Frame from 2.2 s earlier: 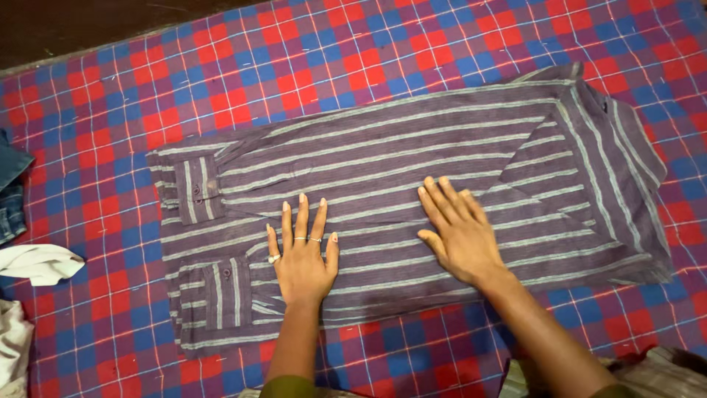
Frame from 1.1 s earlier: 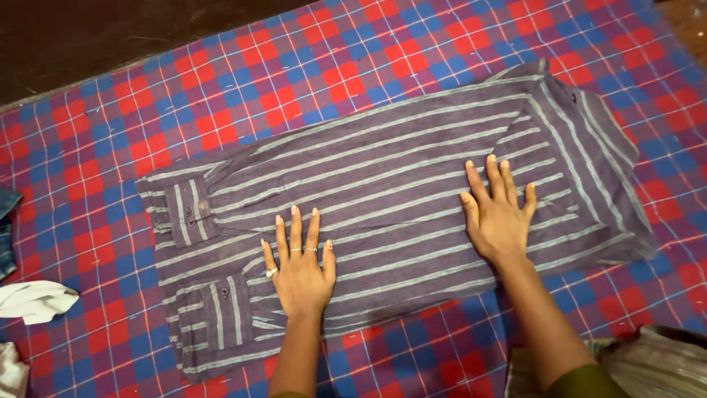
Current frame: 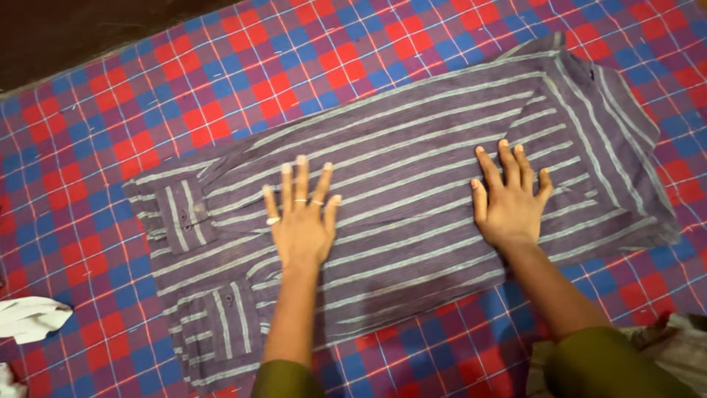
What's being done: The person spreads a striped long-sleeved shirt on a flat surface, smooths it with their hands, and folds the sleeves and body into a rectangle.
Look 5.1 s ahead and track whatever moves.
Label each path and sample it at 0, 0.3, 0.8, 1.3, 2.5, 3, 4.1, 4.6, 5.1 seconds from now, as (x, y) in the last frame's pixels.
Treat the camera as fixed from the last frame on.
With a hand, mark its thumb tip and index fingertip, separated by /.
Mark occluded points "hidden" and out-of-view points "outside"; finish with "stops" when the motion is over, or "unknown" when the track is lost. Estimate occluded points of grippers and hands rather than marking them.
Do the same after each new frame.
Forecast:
purple striped long-sleeved shirt: (402, 203) (402, 203) (402, 203) (402, 203) (402, 203) (402, 203) (403, 206) (452, 184) (476, 182)
left hand: (336, 198)/(327, 164) (314, 183)/(291, 155) (416, 175)/(409, 141) (311, 188)/(281, 162) (253, 208)/(233, 182) (175, 240)/(154, 237) (177, 229)/(161, 224) (357, 141)/(345, 123) (362, 183)/(332, 153)
right hand: (474, 183)/(482, 151) (474, 182)/(482, 149) (474, 183)/(482, 149) (474, 182)/(482, 149) (306, 214)/(305, 172) (307, 211)/(305, 172) (308, 215)/(309, 175) (420, 186)/(408, 173) (495, 171)/(499, 151)

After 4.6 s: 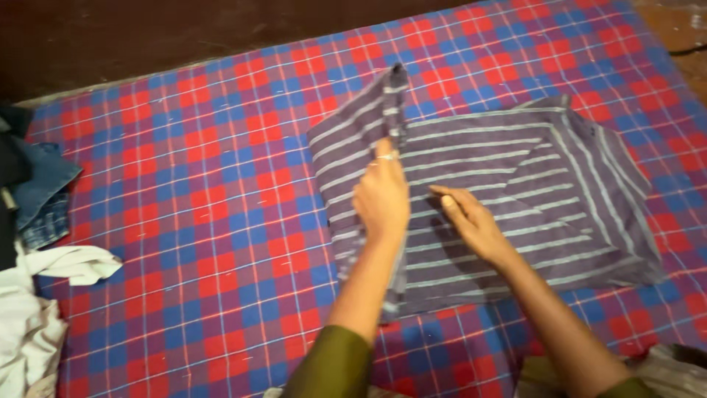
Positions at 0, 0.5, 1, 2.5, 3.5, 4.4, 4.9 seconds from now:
purple striped long-sleeved shirt: (475, 205) (498, 205) (501, 210) (501, 210) (473, 210) stops
left hand: (394, 155)/(384, 139) (392, 194)/(369, 164) (381, 213)/(365, 184) (319, 214)/(299, 216) (394, 223)/(382, 197) (387, 222)/(380, 195) (387, 222)/(379, 195)
right hand: (446, 202)/(435, 190) (516, 194)/(521, 177) (520, 215)/(535, 230) (413, 257)/(414, 223) (468, 226)/(476, 223) (468, 218)/(460, 205) (482, 218)/(464, 211)

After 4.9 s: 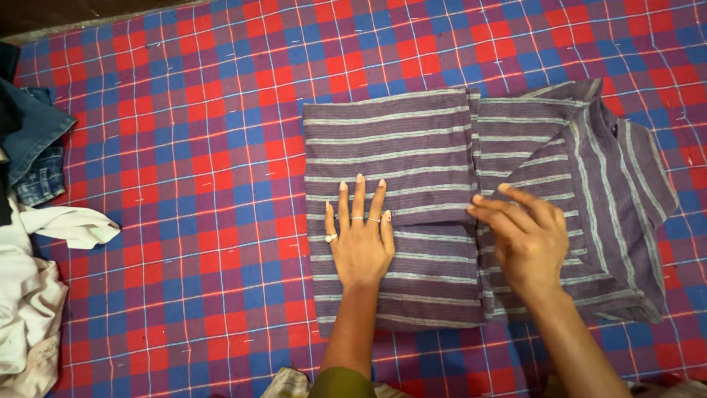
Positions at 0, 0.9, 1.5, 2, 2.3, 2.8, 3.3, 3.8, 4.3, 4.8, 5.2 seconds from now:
purple striped long-sleeved shirt: (484, 210) (462, 209) (462, 209) (462, 209) (462, 209) (462, 209) (462, 209) (462, 209) (450, 210) (532, 191) (495, 209)
left hand: (387, 213)/(381, 182) (384, 216)/(379, 183) (362, 171)/(351, 135) (306, 139)/(296, 149) (303, 126)/(279, 119) (346, 171)/(338, 141) (336, 176)/(313, 139) (308, 193)/(260, 167) (310, 202)/(303, 211) (586, 162)/(562, 161) (407, 159)/(410, 154)
right hand: (495, 219)/(475, 210) (421, 213)/(423, 176) (421, 208)/(420, 174) (420, 207)/(421, 173) (419, 209)/(419, 174) (415, 209)/(417, 174) (417, 206)/(418, 171) (418, 211)/(419, 176) (441, 257)/(448, 215) (658, 159)/(565, 143) (543, 191)/(568, 182)

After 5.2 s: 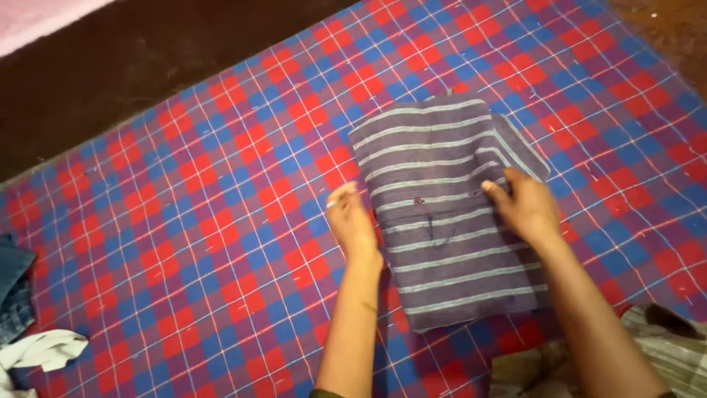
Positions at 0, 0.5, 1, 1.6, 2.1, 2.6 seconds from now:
purple striped long-sleeved shirt: (451, 210) (464, 198) (387, 227) (378, 230) stops
left hand: (352, 190)/(354, 185) (417, 203)/(383, 199) (324, 212)/(291, 208) (341, 241)/(302, 224) (342, 215)/(321, 185) (342, 173)/(324, 146)
right hand: (482, 183)/(503, 169) (520, 166)/(550, 146) (439, 199)/(457, 178) (435, 204)/(450, 166) (392, 220)/(404, 176) (378, 169)/(386, 132)

